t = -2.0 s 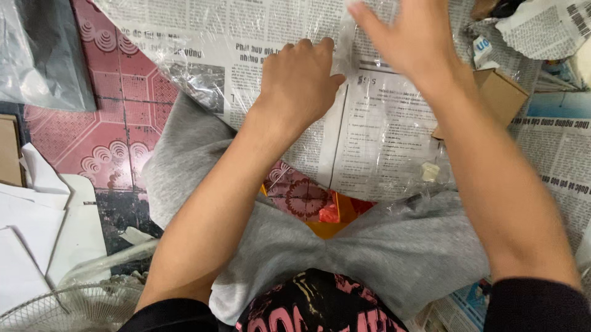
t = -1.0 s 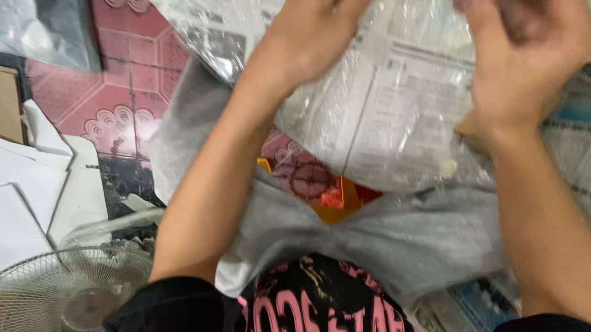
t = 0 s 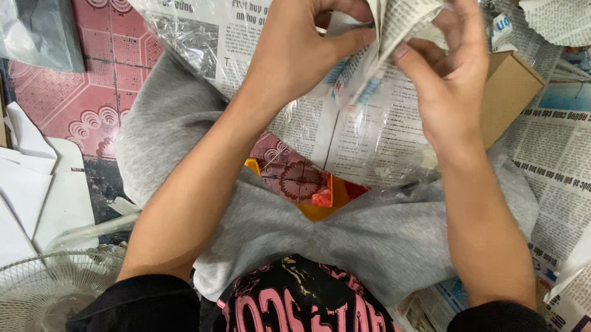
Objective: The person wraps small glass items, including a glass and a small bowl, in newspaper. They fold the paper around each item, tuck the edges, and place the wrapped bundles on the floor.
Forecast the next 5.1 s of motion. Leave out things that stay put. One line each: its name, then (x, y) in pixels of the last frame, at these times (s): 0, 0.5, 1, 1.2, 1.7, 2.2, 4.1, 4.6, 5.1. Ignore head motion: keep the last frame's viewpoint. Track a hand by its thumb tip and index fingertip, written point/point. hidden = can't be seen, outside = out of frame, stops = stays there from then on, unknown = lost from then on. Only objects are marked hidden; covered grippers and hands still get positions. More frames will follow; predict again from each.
newspaper sheet with blue panel: (380, 41) (374, 78) (348, 75) (333, 73) (375, 76) (359, 70) (353, 68) (356, 89) (369, 88)
clear drinking glass: hidden hidden hidden hidden hidden hidden hidden (363, 66) (404, 75)
left hand: (368, 35)/(365, 19) (338, 18)/outside (311, 27)/(293, 34) (348, 43)/(342, 25) unknown
right hand: (399, 54)/outside (431, 38)/(435, 20) (437, 32)/outside (415, 52)/(434, 4) (461, 46)/(469, 35) (465, 63)/(528, 17) (332, 93)/(351, 44) (343, 107)/(384, 29) (379, 95)/(420, 51)

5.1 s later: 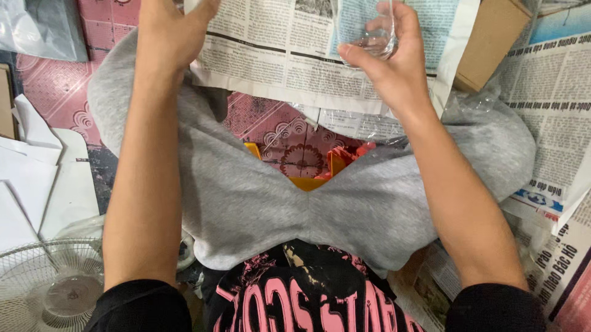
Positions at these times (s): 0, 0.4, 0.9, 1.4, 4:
newspaper sheet with blue panel: (333, 46) (343, 42) (344, 43) (346, 33) (316, 21)
clear drinking glass: (368, 30) (354, 21) (308, 39) (302, 28) hidden
right hand: (344, 52)/(381, 5) (337, 40)/(361, 14) (302, 51)/(320, 36) (293, 56)/(316, 30) unknown

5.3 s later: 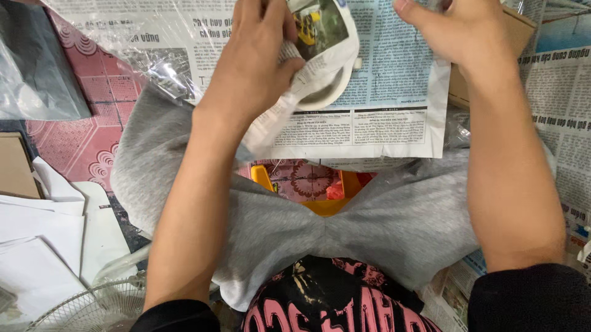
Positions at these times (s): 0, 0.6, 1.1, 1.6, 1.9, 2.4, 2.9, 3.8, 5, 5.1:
newspaper sheet with blue panel: (356, 78) (351, 86) (327, 106) (310, 106) (323, 107) (317, 110) (319, 110) (334, 119) (325, 116) (326, 116)
small white-rimmed bowl: (320, 74) (319, 76) (315, 82) (310, 84) (311, 86) (312, 89) (312, 92) (323, 106) hidden hidden
left hand: (299, 62)/(284, 33) (283, 49)/(288, 13) (288, 40)/(295, 26) (300, 9)/(302, 22) (318, 34)/(307, 13) (309, 45)/(311, 22) (307, 40)/(308, 31) (306, 73)/(299, 53) (309, 96)/(303, 61) (309, 93)/(305, 63)
right hand: (403, 8)/(423, 7) (368, 44)/(396, 17) (339, 65)/(333, 49) (329, 85)/(323, 61) (342, 68)/(333, 50) (336, 62)/(336, 49) (330, 65)/(323, 55) (325, 82)/(335, 31) (324, 84)/(330, 49) (326, 83)/(329, 45)

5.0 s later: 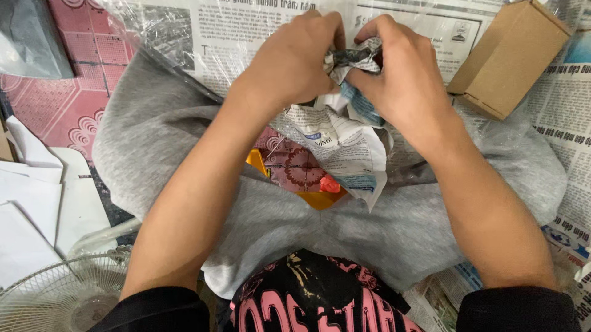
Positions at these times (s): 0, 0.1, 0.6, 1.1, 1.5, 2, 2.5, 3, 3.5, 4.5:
newspaper sheet with blue panel: (346, 111) (347, 110) (352, 77) (344, 74) (364, 94) (372, 137) (377, 99) (374, 61) (380, 38) (359, 34)
left hand: (332, 86)/(331, 48) (331, 83)/(332, 51) (352, 42)/outside (335, 8)/(323, 7) (327, 18)/(342, 9) (370, 100)/(389, 79) (375, 85)/(384, 76) (365, 40)/(365, 17) (397, 61)/outside (363, 1)/outside
right hand: (351, 76)/(364, 38) (353, 75)/(364, 34) (363, 38)/(390, 9) (371, 85)/(365, 62) (459, 129)/(420, 40) (335, 124)/(355, 101) (356, 106)/(379, 109) (378, 66)/outside (387, 45)/outside (329, 105)/(342, 66)

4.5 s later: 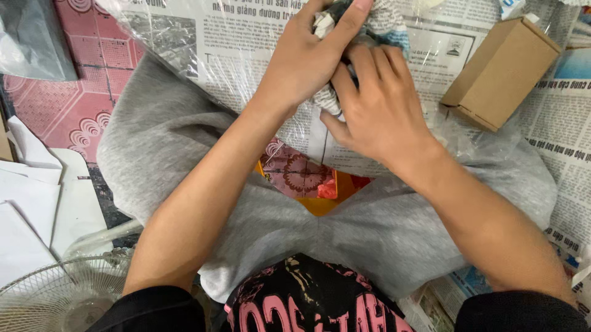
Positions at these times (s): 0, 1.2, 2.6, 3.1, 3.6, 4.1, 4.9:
newspaper sheet with blue panel: (360, 41) (373, 87) (392, 66) (380, 74) (379, 59) (391, 78) (386, 92)
left hand: (364, 10)/(355, 4) (327, 16)/(345, 7) (367, 11)/(368, 5) (358, 15)/(372, 40) outside/(373, 17) (360, 19)/(349, 84) (380, 56)/(348, 100)
right hand: (330, 110)/(343, 72) (424, 99)/(413, 108) (442, 13)/(413, 41) (424, 14)/(391, 21) outside/(390, 4) outside/(414, 33) (370, 127)/(370, 79)

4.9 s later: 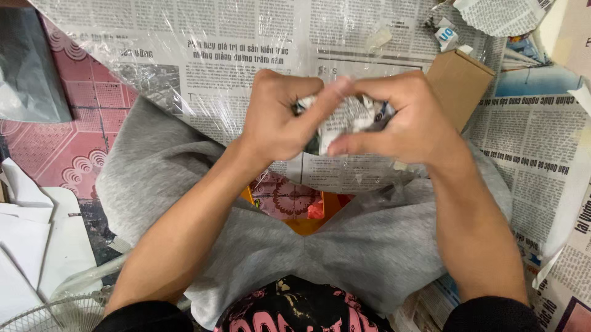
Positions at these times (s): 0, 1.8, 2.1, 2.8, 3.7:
newspaper sheet with blue panel: (346, 115) (312, 96) (318, 97) (303, 98) (308, 89)
left hand: (336, 86)/(315, 123) (286, 72)/(286, 57) unknown
right hand: (336, 146)/(334, 104) (314, 76)/(325, 66) (328, 73)/(330, 61) (326, 82)/(316, 75) (330, 102)/(329, 92)

